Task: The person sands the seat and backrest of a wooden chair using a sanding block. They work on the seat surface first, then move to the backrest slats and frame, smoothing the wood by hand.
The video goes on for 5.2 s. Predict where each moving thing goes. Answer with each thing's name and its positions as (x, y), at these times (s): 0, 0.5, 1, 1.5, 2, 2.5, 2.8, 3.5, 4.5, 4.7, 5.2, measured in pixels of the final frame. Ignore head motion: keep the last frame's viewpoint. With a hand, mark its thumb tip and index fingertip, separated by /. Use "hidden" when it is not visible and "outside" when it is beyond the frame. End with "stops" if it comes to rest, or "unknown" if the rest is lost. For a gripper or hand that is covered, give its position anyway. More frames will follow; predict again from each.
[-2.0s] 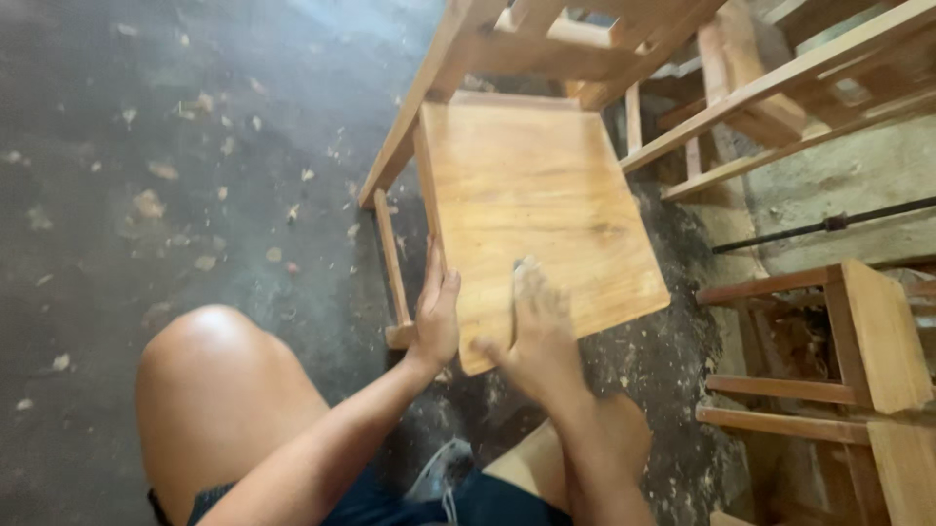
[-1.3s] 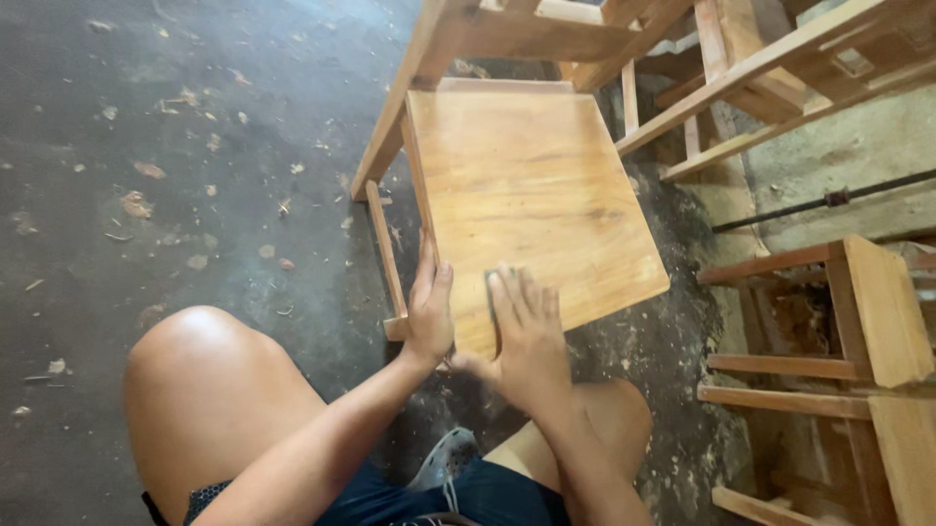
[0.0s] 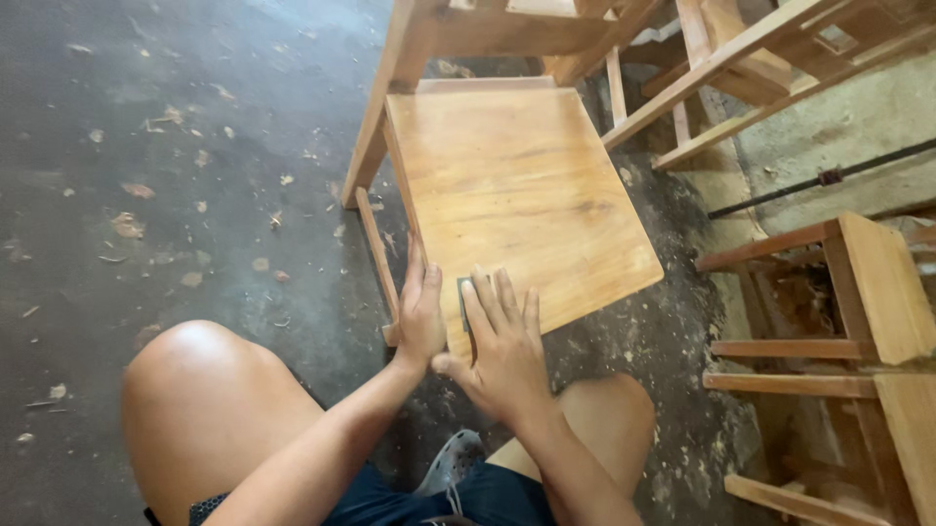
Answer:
wooden chair with slatted backrest: (509, 187) (510, 182) (514, 187) (513, 185) (506, 144) (513, 143) (514, 140) (520, 152) (489, 154) (492, 136) (499, 139)
small dark sandpaper pad: (467, 297) (468, 297) (451, 307) (550, 266) (500, 274) (600, 251) (604, 253) (621, 271) (588, 245) (390, 259) (371, 247)
left hand: (433, 264)/(421, 228) (433, 260)/(420, 225) (433, 256)/(422, 223) (460, 275)/(421, 220) (406, 207)/(401, 157) (405, 197)/(404, 154) (415, 201)/(401, 154) (446, 220)/(404, 149) (385, 215)/(345, 154) (380, 198)/(380, 166) (349, 202)/(381, 198)
right hand: (428, 368)/(471, 285) (427, 355)/(469, 280) (410, 392)/(462, 299) (474, 323)/(537, 254) (449, 363)/(505, 271) (546, 267)/(607, 227) (550, 278)/(605, 235) (546, 292)/(610, 255) (530, 251)/(602, 220) (371, 362)/(418, 251) (356, 365)/(404, 237)

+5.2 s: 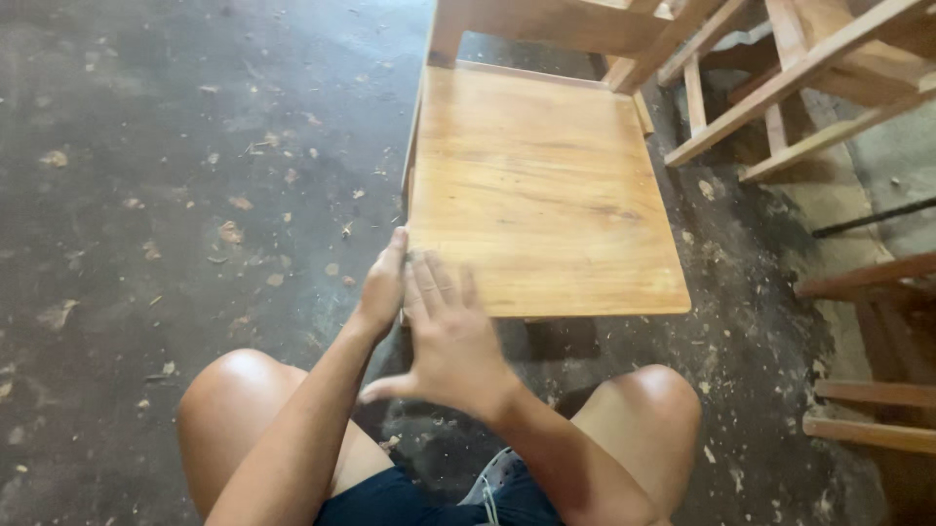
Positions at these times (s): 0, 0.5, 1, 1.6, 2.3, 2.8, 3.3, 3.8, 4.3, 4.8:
wooden chair with slatted backrest: (538, 168) (541, 176) (541, 171) (537, 177) (567, 226) (575, 240) (567, 226) (579, 238) (584, 224) (584, 224)
small dark sandpaper pad: (412, 270) (461, 228) (505, 188) (633, 212) (633, 276) (596, 249) (581, 231) (608, 208) (490, 264) (496, 288)
left hand: (396, 230)/(427, 226) (435, 265)/(437, 221) (431, 255)/(434, 213) (434, 251)/(441, 205) (527, 350)/(492, 301) (479, 304)/(456, 277) (453, 228)/(485, 227) (464, 259)/(491, 255) (460, 257)/(448, 257) (498, 314)/(483, 261)
right hand: (394, 382)/(443, 261) (430, 320)/(468, 233) (484, 237)/(501, 211) (568, 225)/(639, 191) (634, 297)/(640, 258) (549, 281)/(592, 228) (557, 276)/(587, 217) (565, 249)/(605, 188) (486, 311)/(497, 251) (513, 278)/(501, 260)

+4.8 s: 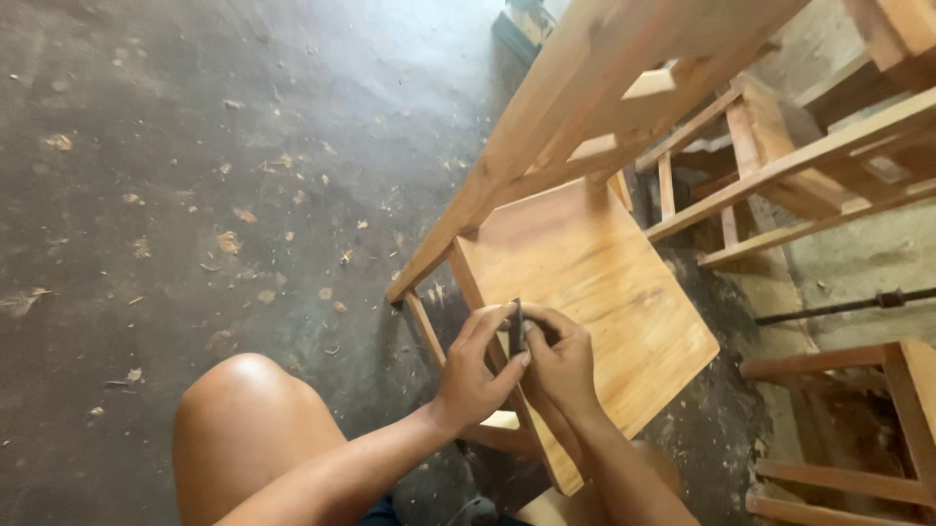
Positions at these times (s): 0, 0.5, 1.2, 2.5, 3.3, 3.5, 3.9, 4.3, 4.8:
small dark sandpaper pad: (516, 329) (422, 203) (550, 55) (422, 247) (372, 317) (371, 309) (370, 320) (375, 313) (359, 318)
left hand: (520, 353)/(513, 302) (428, 207)/(427, 171) (538, 91)/(543, 24) (442, 282)/(407, 242) (397, 313)/(367, 300) (381, 307)/(362, 297) (374, 310)/(359, 307) (374, 313)/(370, 317) (353, 310)/(360, 324)
right hand: (528, 321)/(518, 304) (518, 311)/(508, 303) (519, 311)/(510, 307) (490, 352)/(482, 345) (493, 346)/(483, 339) (492, 348)/(482, 342) (498, 342)/(487, 337) stops

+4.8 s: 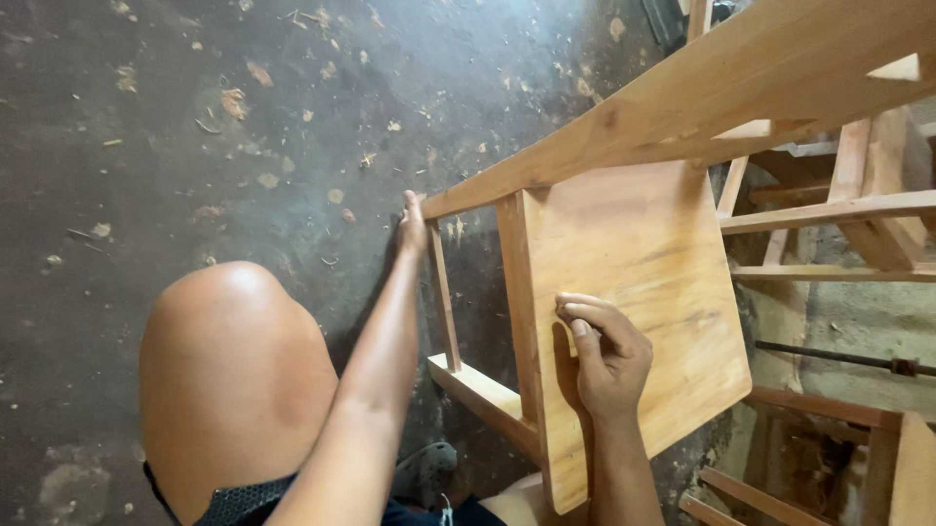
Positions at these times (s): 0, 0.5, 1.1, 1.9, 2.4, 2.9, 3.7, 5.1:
small dark sandpaper pad: (417, 205) (445, 205) (448, 199) (542, 149) (520, 134) (546, 87) (535, 269) (531, 194)
left hand: (416, 194)/(413, 209) (467, 216)/(448, 203) (475, 215)/(466, 184) (539, 210)/(526, 153) (536, 181)/(508, 115) (547, 100)/(557, 56) (533, 288)/(537, 237) (534, 217)/(524, 174)
right hand: (580, 319)/(569, 308) (579, 315)/(570, 303) (583, 311)/(574, 300) (578, 305)/(571, 293) (587, 289)/(579, 279) (582, 295)/(579, 283) (577, 290)/(572, 278) (566, 297)/(562, 285)

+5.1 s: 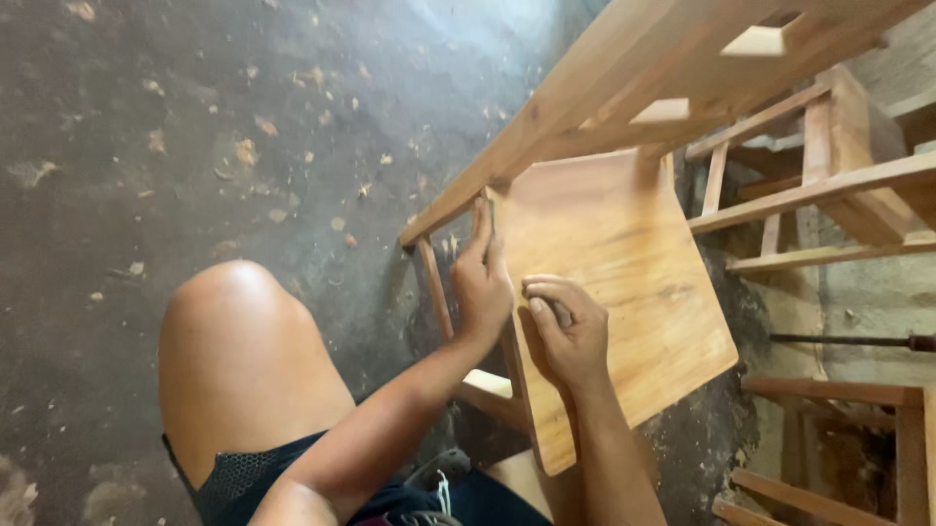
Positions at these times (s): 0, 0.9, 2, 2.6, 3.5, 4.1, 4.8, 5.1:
small dark sandpaper pad: (491, 216) (494, 223) (499, 246) (499, 243) (496, 242) (523, 348) (519, 348) (500, 264)
left hand: (497, 236)/(482, 200) (498, 248)/(484, 202) (513, 266)/(493, 228) (521, 262)/(486, 217) (526, 265)/(483, 210) (559, 375)/(507, 302) (554, 382)/(501, 309) (544, 308)/(488, 250)
right hand: (536, 304)/(531, 293) (536, 300)/(532, 291) (539, 297)/(537, 283) (537, 299)/(532, 288) (540, 294)/(535, 287) (595, 291)/(544, 279) stops

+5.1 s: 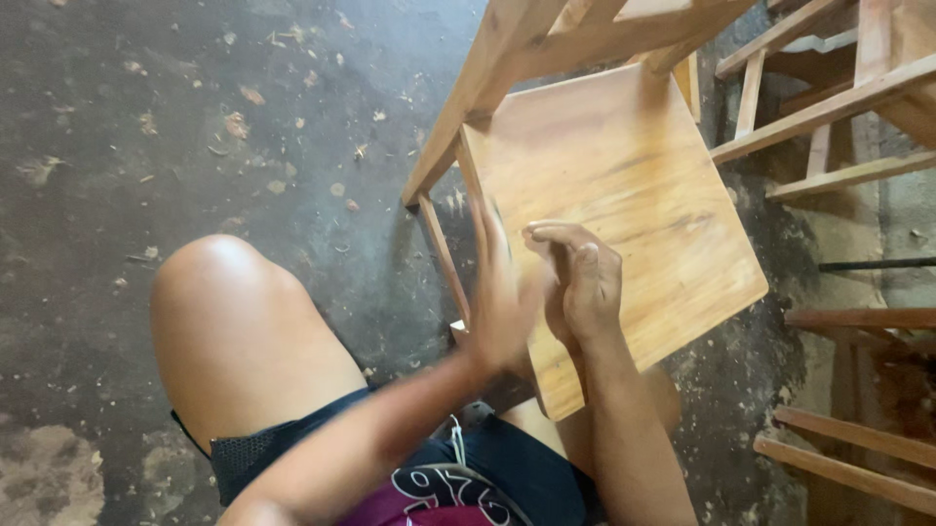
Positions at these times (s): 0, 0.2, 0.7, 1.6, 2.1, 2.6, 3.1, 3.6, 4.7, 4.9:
wooden chair with slatted backrest: (600, 193) (600, 193) (600, 193) (600, 193) (600, 193) (643, 163) (637, 96) (673, 115) (770, 205) (774, 210)
small dark sandpaper pad: (496, 226) (510, 281) (506, 251) (515, 284) (539, 268) (644, 295) (714, 198) (771, 204) (693, 344) (721, 363)
left hand: (546, 270)/(483, 212) (564, 322)/(497, 252) (549, 291)/(491, 227) (519, 319)/(501, 274) (489, 170)/(484, 128) (570, 24)/(563, 16) (574, 1)/outside (554, 90)/(552, 70) (708, 368)/(732, 352) (728, 360)/(731, 355)
right hand: (594, 246)/(539, 236) (590, 244)/(541, 241) (593, 240)/(540, 235) (533, 261)/(514, 232) (568, 279)/(569, 266) (655, 319)/(654, 304) (727, 215)/(728, 211) (779, 223)/(778, 218) (657, 324)/(675, 333) (687, 337)/(707, 362)

